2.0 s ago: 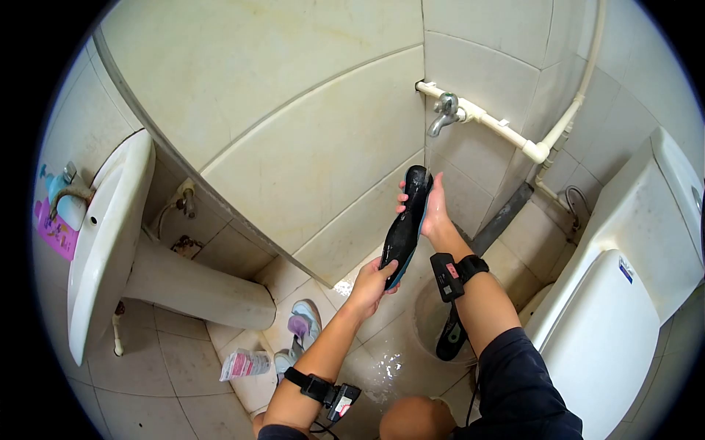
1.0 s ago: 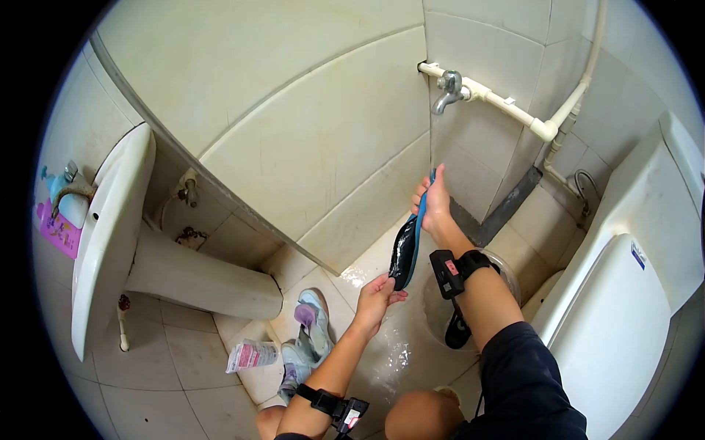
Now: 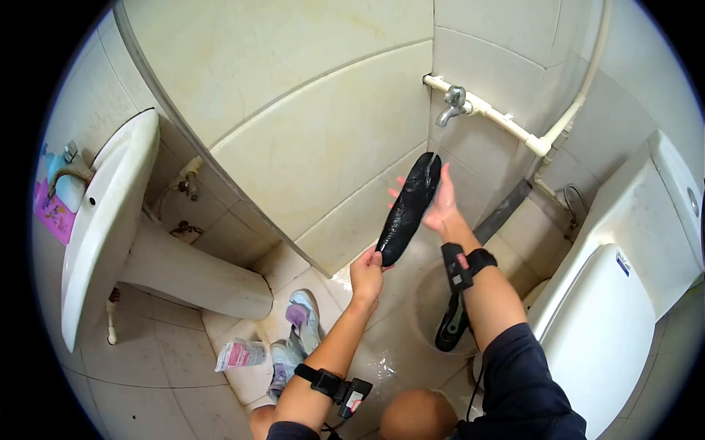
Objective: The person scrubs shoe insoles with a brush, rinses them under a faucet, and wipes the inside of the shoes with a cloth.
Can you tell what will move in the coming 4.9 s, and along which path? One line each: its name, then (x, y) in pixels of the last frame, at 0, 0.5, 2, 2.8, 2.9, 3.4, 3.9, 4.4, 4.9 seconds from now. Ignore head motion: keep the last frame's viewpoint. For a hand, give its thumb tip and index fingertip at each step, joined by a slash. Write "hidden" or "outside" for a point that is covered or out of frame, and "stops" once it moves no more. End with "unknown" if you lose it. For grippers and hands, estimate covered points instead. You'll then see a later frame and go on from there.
black insole with blue underside: (409, 209) (415, 211) (419, 191) (411, 223) (418, 218) (419, 239) (404, 245) (410, 227) (403, 222)
left hand: (380, 250)/(388, 244) (386, 246)/(390, 235) (394, 230)/(400, 228) (387, 261)/(392, 264) (395, 261)/(402, 263) (406, 284)/(410, 287) (387, 289)/(389, 292) (393, 275)/(398, 275) (398, 250)/(400, 248)
right hand: (451, 159)/(408, 167) (442, 165)/(425, 182) (440, 161)/(415, 177) (447, 176)/(416, 174) (453, 172)/(424, 170) (439, 189)/(414, 195) (407, 194)/(402, 197) (427, 174)/(414, 178) (425, 190)/(414, 186)

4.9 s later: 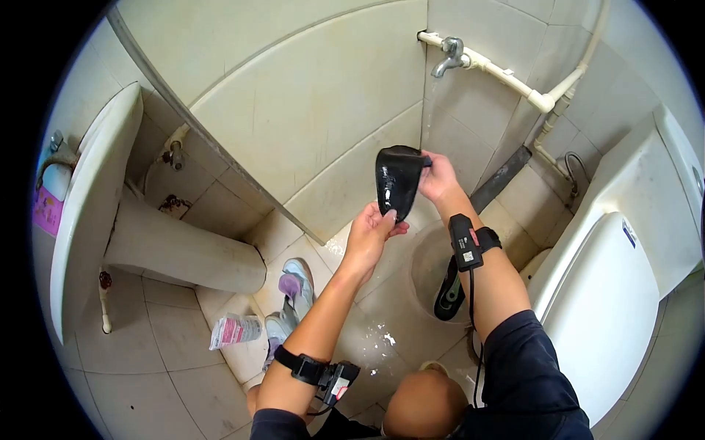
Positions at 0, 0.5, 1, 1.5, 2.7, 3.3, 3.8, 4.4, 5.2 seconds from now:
black insole with blue underside: (398, 179) (386, 190) (413, 152) (403, 182) (419, 134) (411, 153) (412, 148) (419, 134) (426, 126)
left hand: (393, 208)/(395, 206) (380, 190)/(383, 184) (360, 207)/(360, 202) (397, 182)/(397, 192) (373, 169)/(371, 160) (336, 218)/(341, 217) (328, 235)/(338, 235) (325, 250)/(331, 245) (323, 262)/(332, 258)
right hand: (421, 148)/(409, 143) (385, 168)/(375, 181) (429, 143)/(426, 139) (418, 155)/(410, 161) (398, 119)/(403, 128) (402, 134)/(404, 132) (409, 107)/(406, 138) (420, 108)/(417, 121) (411, 103)/(409, 121)

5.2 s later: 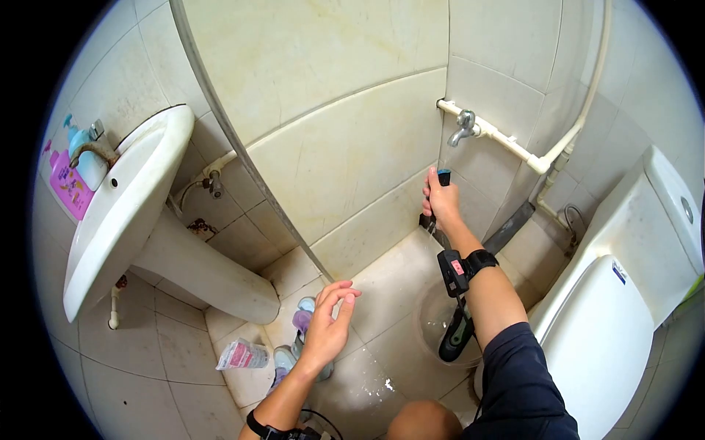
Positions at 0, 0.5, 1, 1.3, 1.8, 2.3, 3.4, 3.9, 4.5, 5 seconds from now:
black insole with blue underside: (441, 187) (445, 164) (455, 169) (432, 155) (357, 293) (327, 344) hidden (321, 303) (316, 311) (318, 322)
left hand: (351, 296)/(357, 294) (359, 299)/(365, 295) (352, 300)/(357, 294) (333, 290)/(339, 285) (333, 248)/(340, 247) (318, 321)/(322, 321) (351, 318)/(348, 317) (300, 287)/(317, 286) (304, 339)/(304, 321) (310, 337)/(315, 333)
right hand: (429, 167)/(426, 182) (436, 150)/(433, 173) (441, 159)/(466, 118) (420, 158)/(448, 115) (338, 277)/(337, 284) (316, 330)/(316, 350) (352, 347)/(356, 341) (311, 296)/(322, 290) (310, 292)/(314, 287) (319, 272)/(316, 278)

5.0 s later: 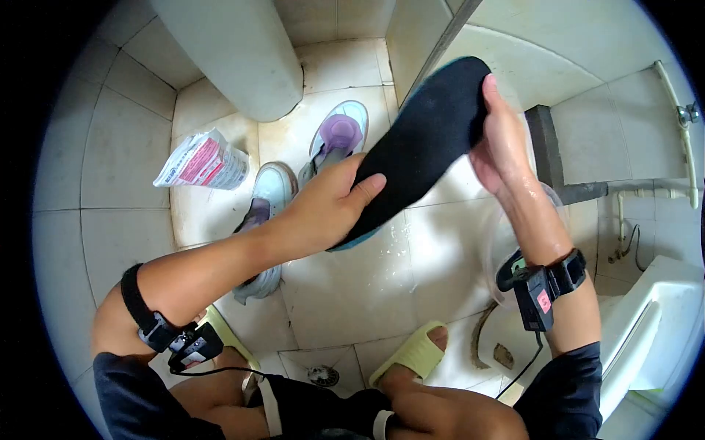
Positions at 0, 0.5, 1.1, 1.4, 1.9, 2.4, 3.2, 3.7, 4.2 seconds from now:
black insole with blue underside: (416, 151) (335, 79) (230, 154) (248, 149) (252, 155) (263, 147) (269, 140) (287, 128) (286, 127)
light blue sneaker with purple tongue: (334, 145) (334, 145) (329, 173) (342, 180) (368, 190) (382, 185) stops
left hand: (388, 173)/(387, 168) (329, 130)/(289, 48) (228, 157)/(225, 142) (243, 177)/(234, 143) (243, 185)/(236, 136) (251, 180)/(241, 137) (259, 169)/(245, 133) (270, 172)/(256, 127) (276, 171)/(256, 126)
right hand: (487, 68)/(455, 74) (401, 15)/(355, 21) (345, 134)/(350, 103) (356, 183)/(347, 167) (396, 171)/(392, 158) (397, 170)/(402, 157) (415, 152)/(420, 149) stops

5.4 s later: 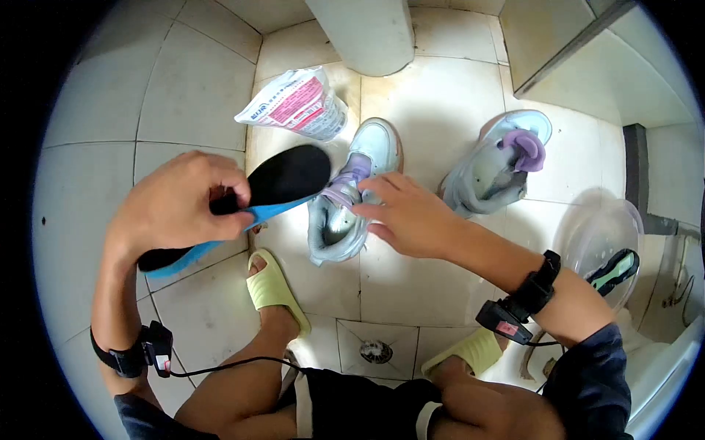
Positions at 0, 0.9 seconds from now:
black insole with blue underside: (245, 206) (578, 150)
light blue sneaker with purple tongue: (352, 191) (385, 218)
left hand: (237, 224)/(227, 207) (540, 187)/(560, 138)
right hand: (373, 223)/(361, 207) (457, 158)/(444, 152)

